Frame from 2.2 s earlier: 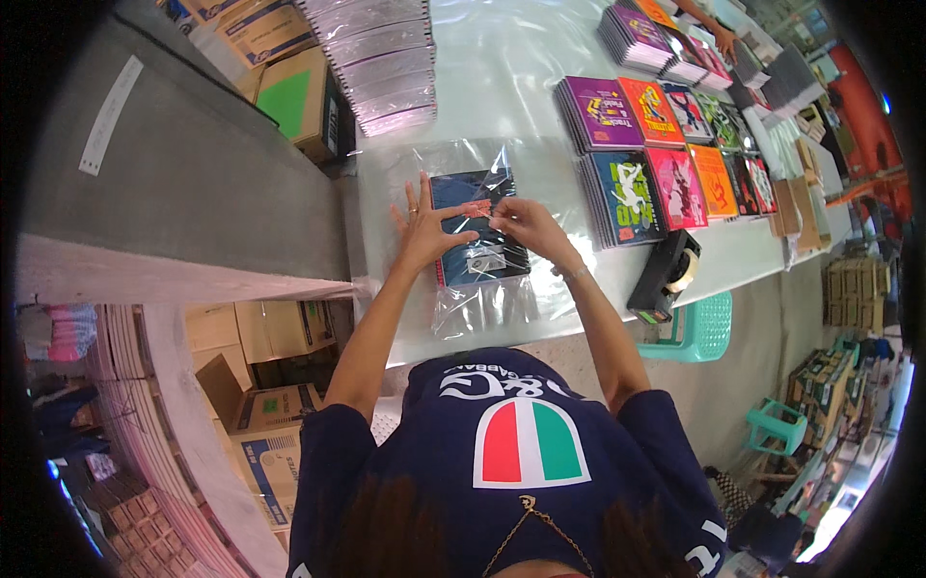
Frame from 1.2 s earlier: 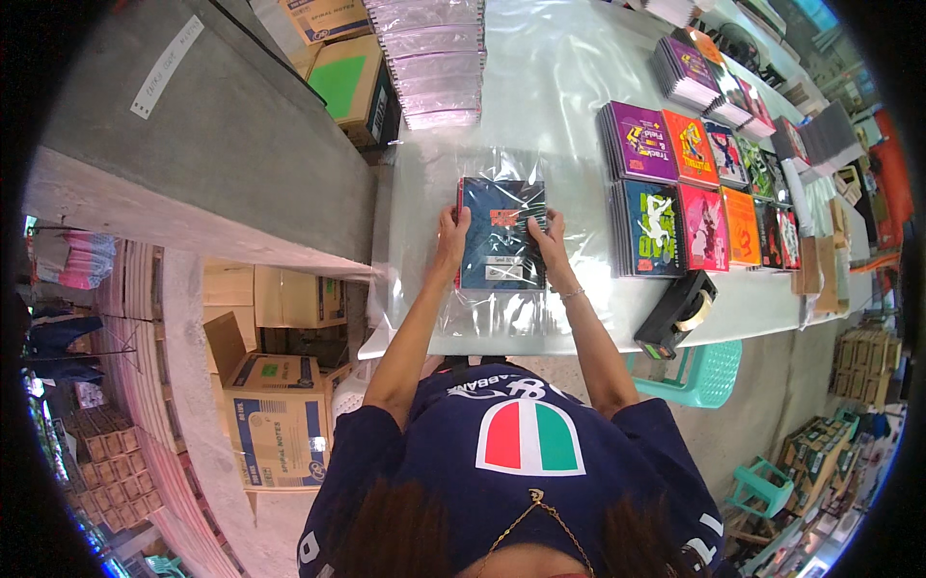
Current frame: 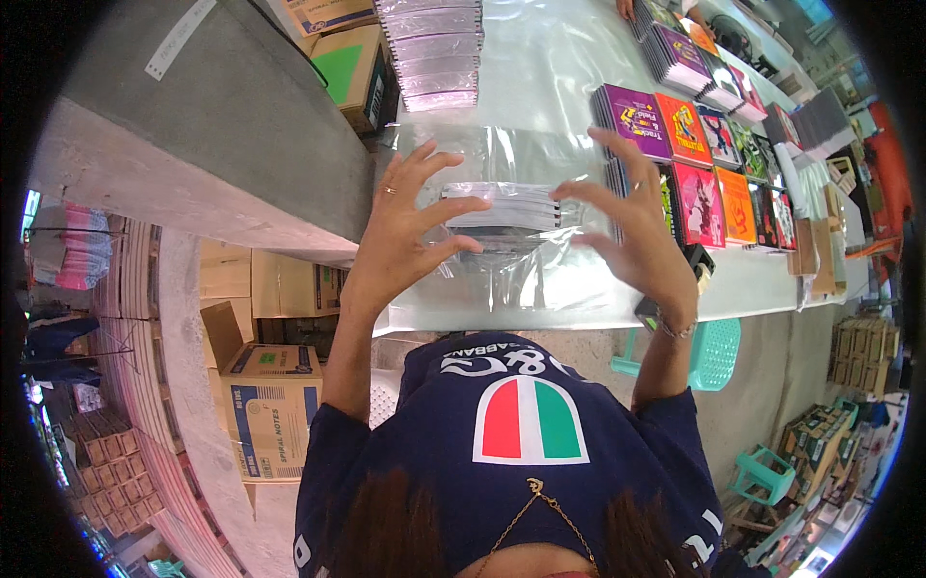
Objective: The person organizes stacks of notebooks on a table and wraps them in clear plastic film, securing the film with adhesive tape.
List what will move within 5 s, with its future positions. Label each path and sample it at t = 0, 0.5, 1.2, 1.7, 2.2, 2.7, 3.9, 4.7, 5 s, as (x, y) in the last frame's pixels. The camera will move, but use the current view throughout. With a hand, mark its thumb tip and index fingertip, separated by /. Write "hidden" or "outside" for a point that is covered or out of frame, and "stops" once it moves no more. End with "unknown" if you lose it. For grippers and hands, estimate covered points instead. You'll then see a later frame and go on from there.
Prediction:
plastic-wrapped stack of spiral notebooks: (501, 218) (500, 217) (501, 215) (501, 215) (503, 218) (502, 218) (506, 211) (506, 231) (519, 225)
left hand: (469, 231)/(473, 213) (475, 238)/(468, 220) (458, 233)/(453, 198) (472, 256)/(406, 200) (494, 257)/(447, 202) (491, 239)/(486, 215) (495, 195)/(494, 183) (488, 227)/(516, 197) (486, 225)/(515, 202)
right hand: (581, 235)/(576, 205) (568, 234)/(567, 214) (603, 229)/(602, 197) (569, 252)/(604, 212) (542, 238)/(555, 208) (534, 237)/(527, 215) (530, 201)/(518, 187) (528, 232)/(525, 202) (671, 300)/(686, 304)

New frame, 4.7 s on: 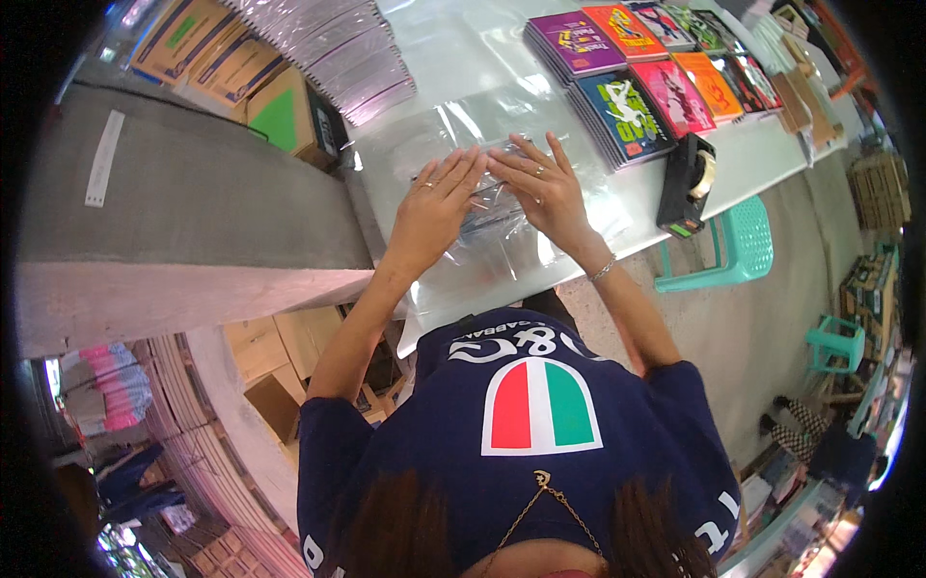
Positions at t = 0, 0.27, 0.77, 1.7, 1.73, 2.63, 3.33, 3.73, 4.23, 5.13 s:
plastic-wrapped stack of spiral notebooks: (488, 195) (498, 184) (501, 186) (490, 181) (490, 181) (486, 182) (475, 164) (475, 172) stops
left hand: (473, 200)/(485, 160) (470, 199)/(487, 164) (469, 196)/(487, 163) (469, 199)/(490, 165) (469, 200)/(491, 166) (480, 159)/(475, 128) (439, 217)/(405, 164) (462, 204)/(409, 150) (445, 189)/(437, 168) (441, 184)/(427, 167)
right hand: (514, 188)/(496, 160) (684, 198)/(700, 197) (704, 217)/(695, 223) (489, 201)/(498, 216) (489, 203)/(498, 217) (495, 219)/(496, 243) (507, 187)/(516, 146) (511, 183)/(520, 125) (534, 147)/(539, 135) (527, 99)/(507, 94)

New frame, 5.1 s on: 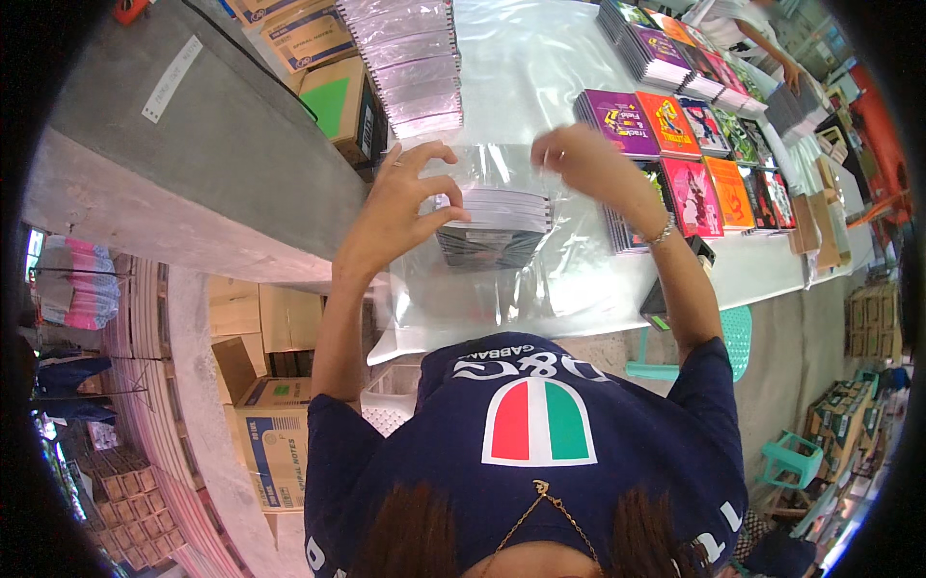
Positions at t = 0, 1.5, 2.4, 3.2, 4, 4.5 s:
left hand: (460, 221)/(453, 202) (469, 239)/(449, 195) (472, 240)/(474, 210) (478, 252)/(431, 196) (468, 235)/(471, 211) (473, 232)/(470, 222)
right hand: (558, 169)/(543, 160) (530, 249)/(553, 204) (508, 256)/(539, 210) (513, 242)/(530, 202) (517, 252)/(528, 215) (511, 236)/(522, 217)

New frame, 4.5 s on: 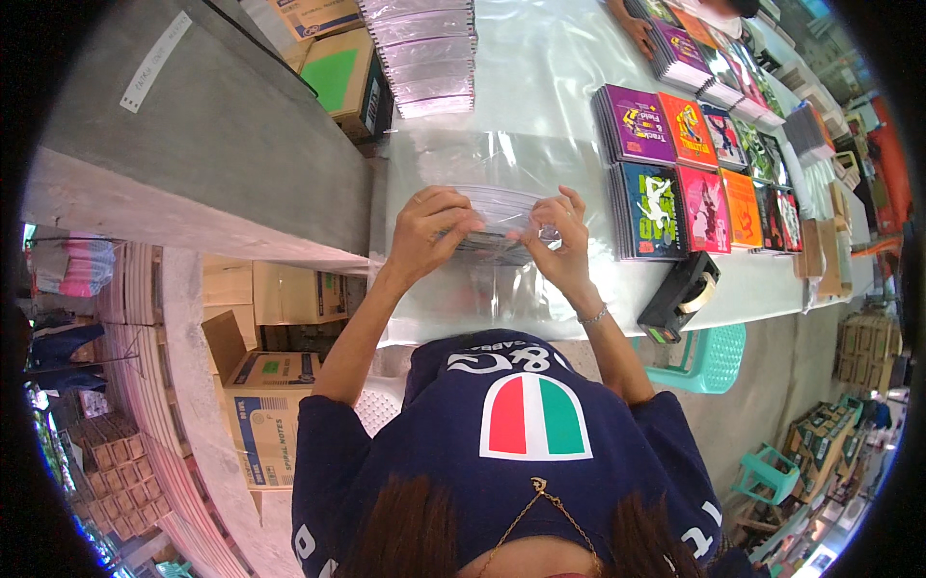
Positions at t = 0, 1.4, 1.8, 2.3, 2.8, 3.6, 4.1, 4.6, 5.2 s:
plastic-wrapped stack of spiral notebooks: (496, 221) (501, 217) (499, 217) (495, 222) (503, 227) stops
left hand: (476, 230)/(473, 219) (488, 191)/(473, 158) (484, 200)/(492, 184) (477, 203)/(502, 188) (484, 237)/(512, 208) (483, 232)/(512, 208) (482, 232)/(512, 209) (483, 236)/(512, 210) (480, 240)/(513, 216)
right hand: (516, 237)/(529, 220) (523, 201)/(524, 166) (530, 204)/(517, 193) (530, 230)/(518, 192) (530, 245)/(514, 218) (683, 324)/(679, 326) (640, 349)/(636, 350) (505, 248)/(501, 262) (498, 254)/(498, 262)

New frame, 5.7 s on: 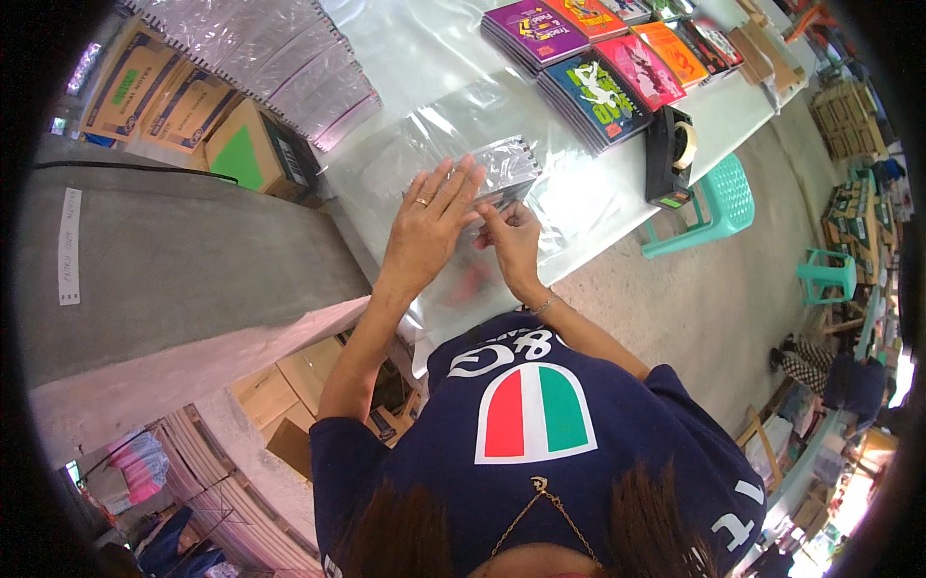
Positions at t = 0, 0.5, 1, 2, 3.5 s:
plastic-wrapped stack of spiral notebooks: (483, 184) (470, 189) (509, 244) hidden hidden
purple spiral notebook: (537, 29) (537, 29) (537, 29) hidden (722, 123)
left hand: (471, 214)/(481, 170) (378, 207)/(391, 190) (469, 263)/(459, 252) unknown
right hand: (481, 205)/(490, 217) (560, 143)/(536, 154) (553, 226)/(543, 199) unknown

